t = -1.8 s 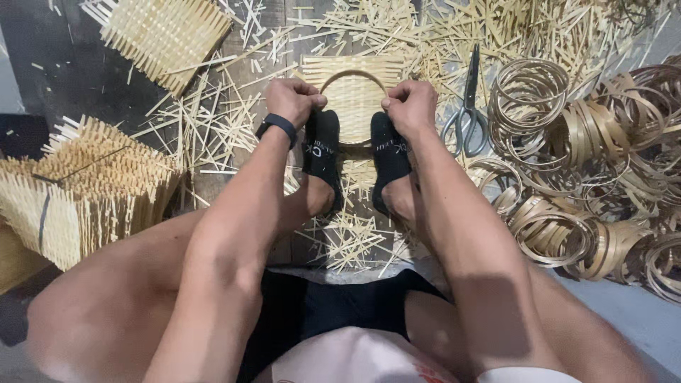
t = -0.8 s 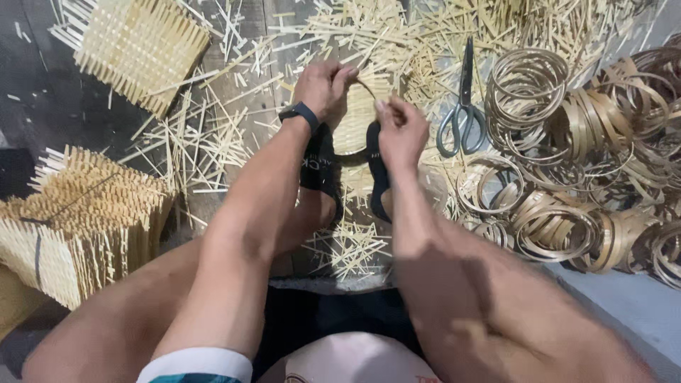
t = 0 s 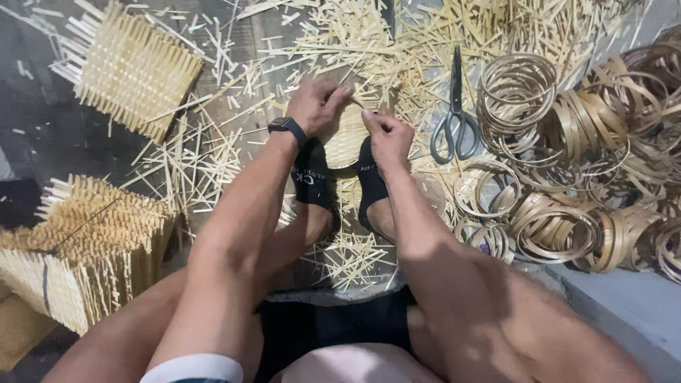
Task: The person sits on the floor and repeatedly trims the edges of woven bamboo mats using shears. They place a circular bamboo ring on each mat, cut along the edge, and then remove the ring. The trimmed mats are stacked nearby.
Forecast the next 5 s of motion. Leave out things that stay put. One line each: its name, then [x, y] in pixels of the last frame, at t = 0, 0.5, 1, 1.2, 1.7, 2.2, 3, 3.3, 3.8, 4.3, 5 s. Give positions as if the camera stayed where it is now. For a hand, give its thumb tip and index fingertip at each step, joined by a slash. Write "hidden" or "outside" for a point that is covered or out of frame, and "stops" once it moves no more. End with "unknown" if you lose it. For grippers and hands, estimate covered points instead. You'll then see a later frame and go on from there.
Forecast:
large metal shears: [455, 113] [455, 113] [455, 113] [455, 113] [444, 115] [439, 125] [413, 136] [412, 131] [419, 123] [398, 117] [406, 122]
bamboo ring: [345, 130] [343, 133] [344, 126] [331, 114] [333, 121] [340, 121] [349, 114] [356, 115] [356, 125] [356, 127] [347, 125]
woven bamboo mat: [347, 132] [346, 134] [345, 156] [339, 132] [342, 124] [347, 124] [352, 116] [360, 117] [361, 127] [362, 129] [354, 126]
round wooden mold with block handle: hidden hidden [343, 110] [330, 101] [332, 118] [340, 119] [351, 113] [359, 115] [360, 123] [359, 130] [349, 126]
left hand: [349, 89]/[344, 94] [345, 83]/[334, 103] [339, 106]/[334, 80] [326, 139]/[332, 125] [349, 131]/[315, 91] [358, 145]/[333, 103] [368, 138]/[334, 103] [376, 137]/[344, 105] [362, 147]/[355, 105] [349, 152]/[363, 113] [361, 147]/[341, 102]
right hand: [364, 114]/[367, 120] [361, 115]/[364, 125] [494, 64]/[504, 64] [506, 110]/[515, 99] [432, 148]/[448, 132] [413, 151]/[411, 160] [408, 157]/[430, 151] [424, 147]/[440, 140] [427, 135]/[442, 125] [422, 135]/[438, 123] [421, 137]/[435, 121]

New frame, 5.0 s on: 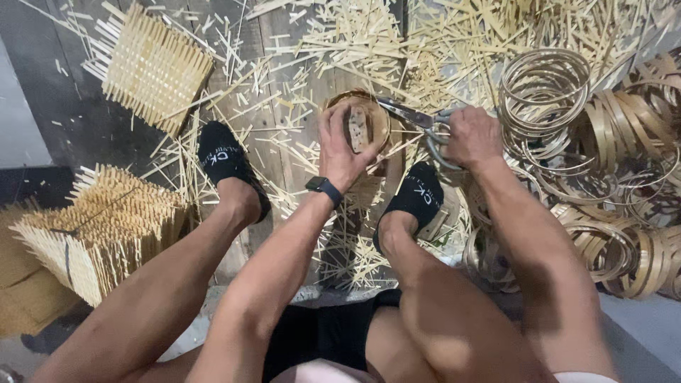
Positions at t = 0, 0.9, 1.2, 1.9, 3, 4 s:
large metal shears: [425, 122] [420, 124] [430, 120] [442, 108] [443, 99] [443, 99]
bamboo ring: [358, 124] [355, 125] [355, 126] [358, 131] [360, 144] [296, 33]
woven bamboo mat: [359, 126] [355, 127] [355, 127] [358, 132] [360, 145] [296, 33]
round wooden mold with block handle: [361, 126] [356, 124] [355, 125] [360, 135] [362, 143] [393, 129]
left hand: [372, 148]/[351, 101] [376, 147]/[368, 107] [372, 152]/[374, 115] [340, 109]/[333, 105] [342, 154]/[343, 154] [255, 9]/[274, 37]
right hand: [440, 140]/[456, 122] [431, 141]/[447, 128] [440, 141]/[452, 132] [434, 134]/[460, 119] [391, 149]/[389, 150] [408, 134]/[402, 135]

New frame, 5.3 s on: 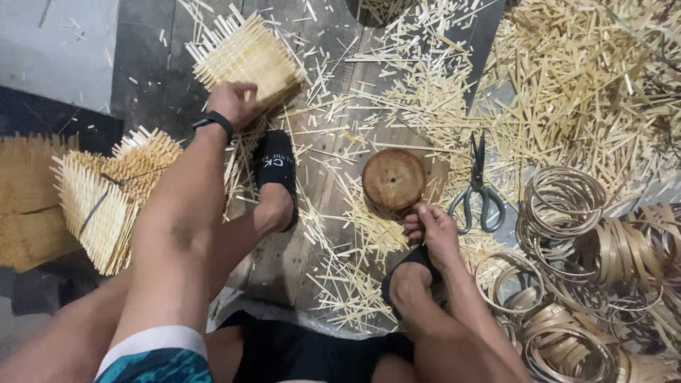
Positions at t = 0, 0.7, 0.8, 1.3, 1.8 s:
square woven bamboo mat: [247, 64] [401, 188] [401, 186] [391, 185] [385, 190]
left hand: [254, 92]/[253, 87] [378, 228]/[388, 217] [376, 216]/[381, 203] [356, 180]/[350, 171] [342, 176]/[330, 157]
right hand: [422, 208]/[415, 207] [425, 195]/[425, 185] [416, 197]/[423, 187] [409, 198]/[419, 192] [499, 208]/[520, 198]

